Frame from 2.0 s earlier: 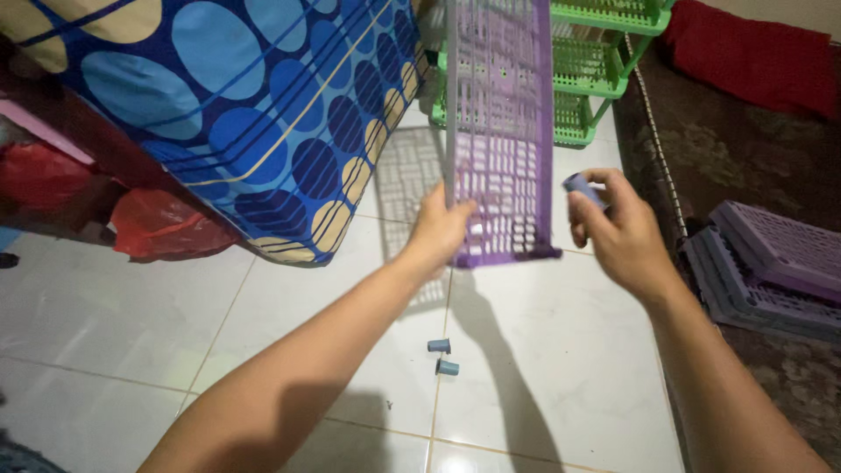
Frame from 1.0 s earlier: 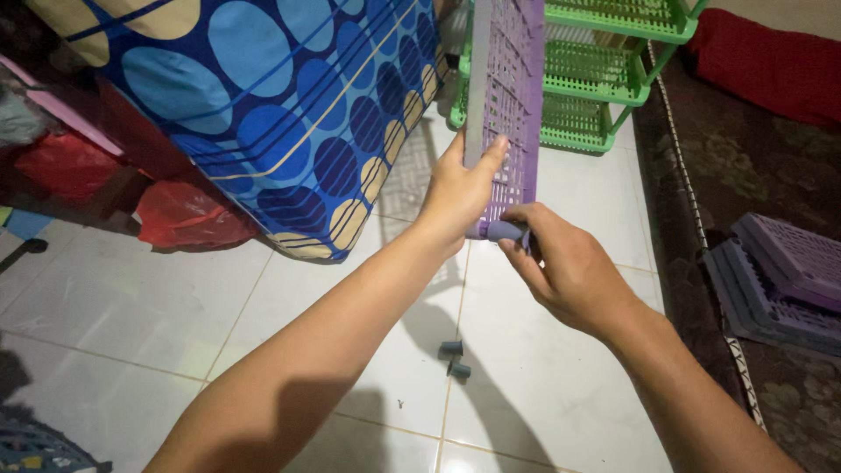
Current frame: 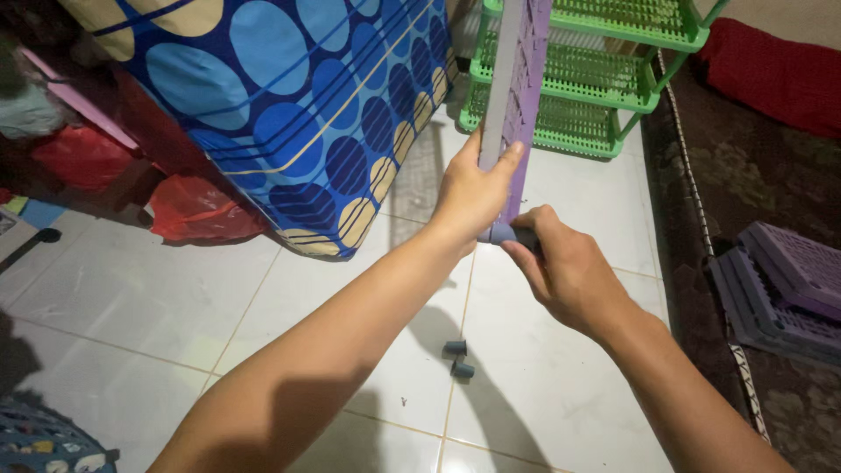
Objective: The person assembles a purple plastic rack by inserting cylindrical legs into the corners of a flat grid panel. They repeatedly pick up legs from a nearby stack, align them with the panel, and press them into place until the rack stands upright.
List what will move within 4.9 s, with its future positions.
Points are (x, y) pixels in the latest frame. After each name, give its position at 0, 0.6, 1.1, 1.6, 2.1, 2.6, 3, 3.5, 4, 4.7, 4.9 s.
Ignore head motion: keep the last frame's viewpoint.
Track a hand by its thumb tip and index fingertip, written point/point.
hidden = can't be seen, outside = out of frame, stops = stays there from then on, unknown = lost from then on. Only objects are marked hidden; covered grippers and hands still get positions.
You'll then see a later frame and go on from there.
purple plastic grid panel: (518, 92) (531, 95) (515, 96) (518, 101) (501, 104) (495, 122) (484, 134) (494, 140) (484, 150) (506, 151) (510, 150)
blue-grey cylindrical leg: (510, 235) (511, 244) (511, 238) (533, 246) (527, 246) (522, 246) (524, 248) (526, 251) hidden hidden hidden
left hand: (517, 146)/(502, 119) (529, 150)/(516, 122) (520, 152)/(508, 124) (537, 160)/(521, 133) (531, 157)/(487, 114) (516, 165)/(481, 130) (508, 175)/(470, 134) (511, 165)/(473, 132) (506, 178)/(470, 143) (522, 180)/(490, 137) (523, 188)/(495, 142)
right hand: (507, 247)/(523, 225) (493, 262)/(510, 230) (512, 217)/(512, 248) (555, 203)/(550, 236) (537, 206)/(526, 241) (535, 207)/(527, 239) (523, 221)/(511, 254) (522, 228)/(525, 241) (520, 219)/(511, 251) (539, 214)/(514, 247) (526, 217)/(508, 249)

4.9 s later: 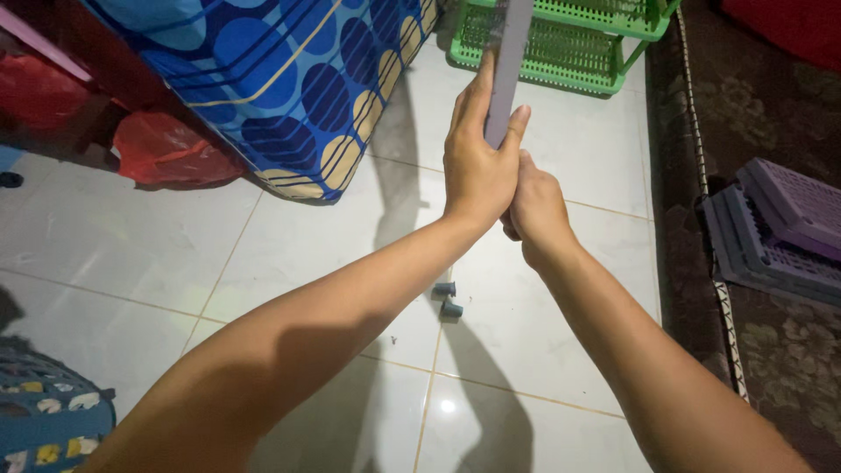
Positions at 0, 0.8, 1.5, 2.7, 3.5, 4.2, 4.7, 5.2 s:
purple plastic grid panel: (507, 66) (504, 2) outside (559, 79) (510, 113) (518, 103) (527, 103) (555, 90)
blue-grey cylindrical leg: hidden (513, 155) (455, 170) (461, 41) (466, 25) (468, 17) (467, 27) (489, 13)
blue-grey cylindrical leg: (452, 309) (452, 309) (452, 309) (452, 309) (471, 292) (483, 286) (600, 190) (669, 99)
left hand: (521, 115)/(489, 56) (507, 54)/(472, 7) (477, 70)/(487, 32) (498, 119)/(503, 102) (476, 111)/(480, 100) (477, 101)/(483, 93) (476, 106)/(483, 96) (496, 87)/(501, 84)
right hand: (523, 152)/(501, 189) (555, 112)/(517, 153) (648, 104)/(624, 113) (562, 145)/(523, 143) (465, 321)/(449, 310) (482, 299)/(471, 288) (576, 205)/(585, 188) (601, 136)/(605, 126)

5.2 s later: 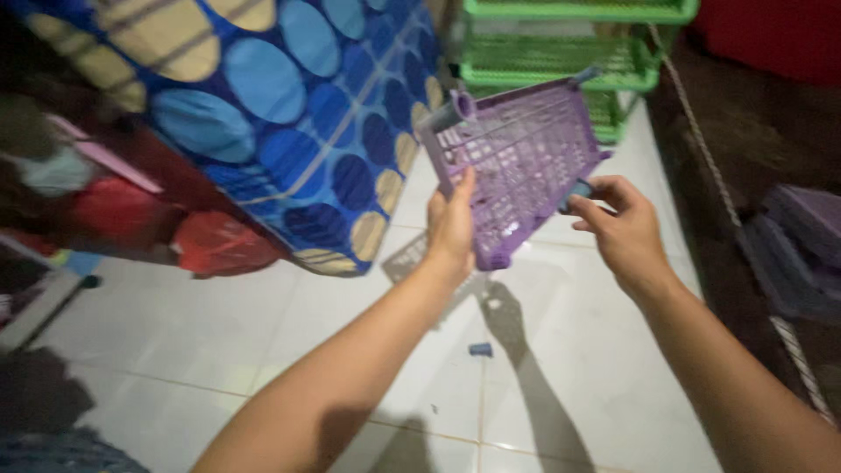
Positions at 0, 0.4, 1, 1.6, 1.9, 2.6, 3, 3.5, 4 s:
purple plastic grid panel: (523, 164) outside outside outside outside (493, 14) (530, 52) (530, 78) (540, 104)
blue-grey cylindrical leg: (453, 110) outside outside outside outside outside (453, 11) (567, 66) (487, 52)
blue-grey cylindrical leg: (577, 194) hidden hidden hidden hidden (432, 252) (457, 275) (495, 252) (521, 236)
left hand: (469, 169)/(476, 164) (394, 30)/(410, 12) (383, 9)/outside (382, 32)/outside (384, 46)/(399, 13) (429, 74)/(441, 50) (468, 98)/(484, 75) (540, 138)/(532, 125) (496, 127)/(503, 115)
right hand: (573, 199)/(576, 189) (549, 136)/(571, 102) (550, 135)/(604, 65) (524, 173)/(538, 123) (522, 189)/(530, 140) (511, 201)/(546, 195) (530, 209)/(538, 205) (560, 211)/(556, 238) (536, 220)/(551, 231)

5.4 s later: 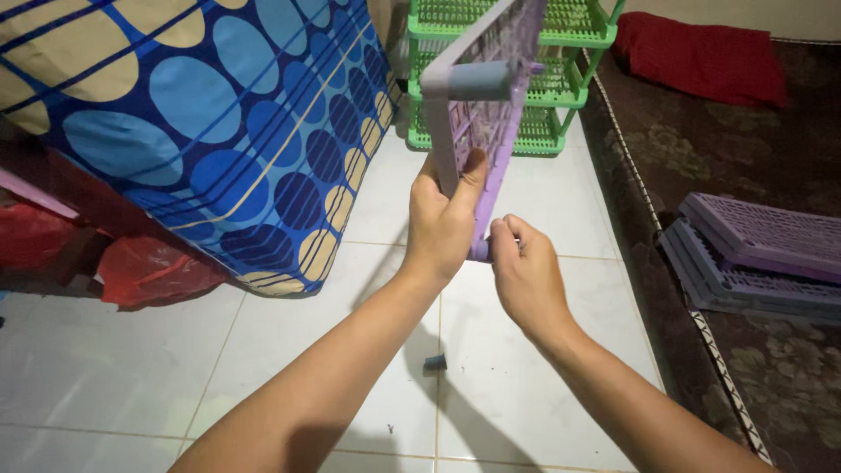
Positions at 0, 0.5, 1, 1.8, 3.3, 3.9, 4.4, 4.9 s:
purple plastic grid panel: (486, 112) (510, 121) (507, 111) (500, 117) (468, 133) (469, 149) (444, 160) (450, 155)
blue-grey cylindrical leg: (481, 81) (445, 74) (457, 72) (452, 83) (471, 103) (455, 109) (408, 122) (371, 132)
blue-grey cylindrical leg: (489, 248) (485, 259) (485, 257) (475, 256) (471, 260) (466, 267) (443, 235) (432, 233)
left hand: (478, 154)/(481, 142) (451, 145)/(457, 130) (455, 150)/(460, 140) (458, 151)/(453, 126) (465, 164)/(448, 135) (456, 171)/(442, 148) (385, 152)/(387, 138) (370, 145)/(371, 128)
right hand: (492, 220)/(492, 251) (466, 271)/(493, 255) (487, 231)/(492, 253) (478, 240)/(492, 245) (480, 233)/(479, 262) (470, 237)/(477, 264) (499, 288)/(507, 301) (452, 381)/(446, 366)

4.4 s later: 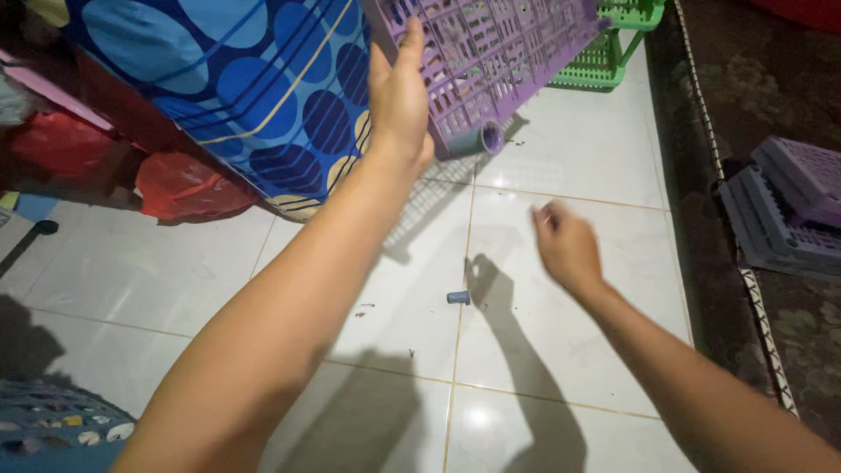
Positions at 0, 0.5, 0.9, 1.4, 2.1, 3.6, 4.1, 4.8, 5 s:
purple plastic grid panel: (486, 39) (494, 31) (470, 69) (461, 136) (516, 101) outside outside outside outside
blue-grey cylindrical leg: outside outside (363, 9) (377, 70) (354, 1) hidden hidden hidden hidden
blue-grey cylindrical leg: (476, 141) (463, 137) (416, 183) (401, 215) (374, 192) hidden hidden hidden hidden
blue-grey cylindrical leg: (459, 298) (451, 281) (441, 277) (499, 223) (725, 130) (568, 179) (493, 174) (474, 190) (484, 198)
left hand: (410, 23)/(414, 6) (391, 12)/outside (373, 73)/(384, 63) (379, 124)/(387, 112) (364, 71)/(394, 68) (477, 98)/(478, 67) (427, 59)/(420, 27) (435, 64)/(429, 24) (445, 71)/(439, 31)
right hand: (533, 210)/(541, 225) (471, 302)/(466, 287) (456, 303)/(450, 297) (506, 248)/(517, 236) (690, 122)/(697, 149) (588, 143)/(569, 166) (534, 173)/(532, 169) (506, 185)/(526, 188) (493, 185)/(507, 210)

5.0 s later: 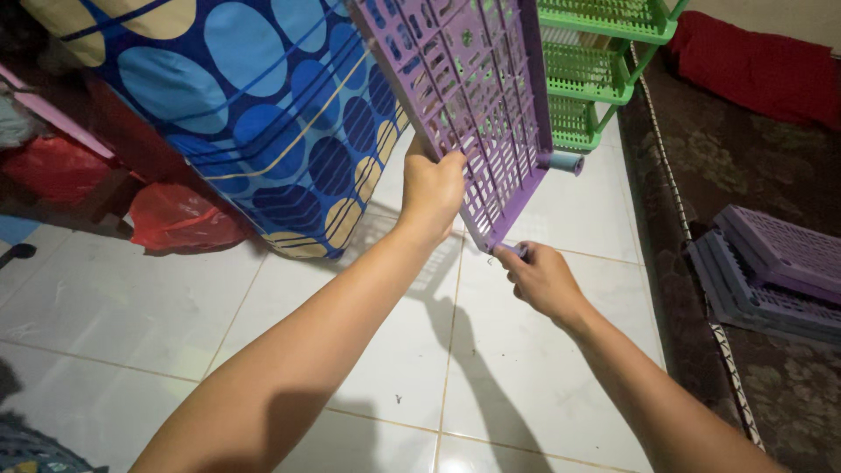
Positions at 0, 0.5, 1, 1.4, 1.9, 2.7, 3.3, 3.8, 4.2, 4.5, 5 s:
purple plastic grid panel: (467, 72) (465, 81) (485, 86) (482, 95) (501, 96) (483, 105) (436, 75) (437, 61) (479, 35) (537, 32) (602, 123)
blue-grey cylindrical leg: (518, 251) (529, 247) (541, 243) (541, 257) (528, 251) (528, 252) (538, 265) (538, 270) (519, 272) (471, 280) (395, 230)
left hand: (463, 151)/(460, 120) (473, 144)/(467, 108) (477, 126)/(470, 107) (468, 126)/(465, 106) (490, 128)/(489, 119) (479, 132)/(480, 122) (460, 149)/(458, 136) (466, 157)/(468, 142) (488, 169)/(488, 164) (484, 184)/(482, 177) (466, 200)/(502, 156)
right hand: (497, 248)/(508, 271) (535, 237)/(549, 252) (517, 240)/(540, 228) (523, 256)/(535, 247) (517, 230)/(519, 258) (532, 235)/(533, 257) (518, 253)/(531, 251) (526, 257)/(533, 279) (507, 261)/(513, 275) (530, 240)/(537, 239) (593, 155)/(570, 163)

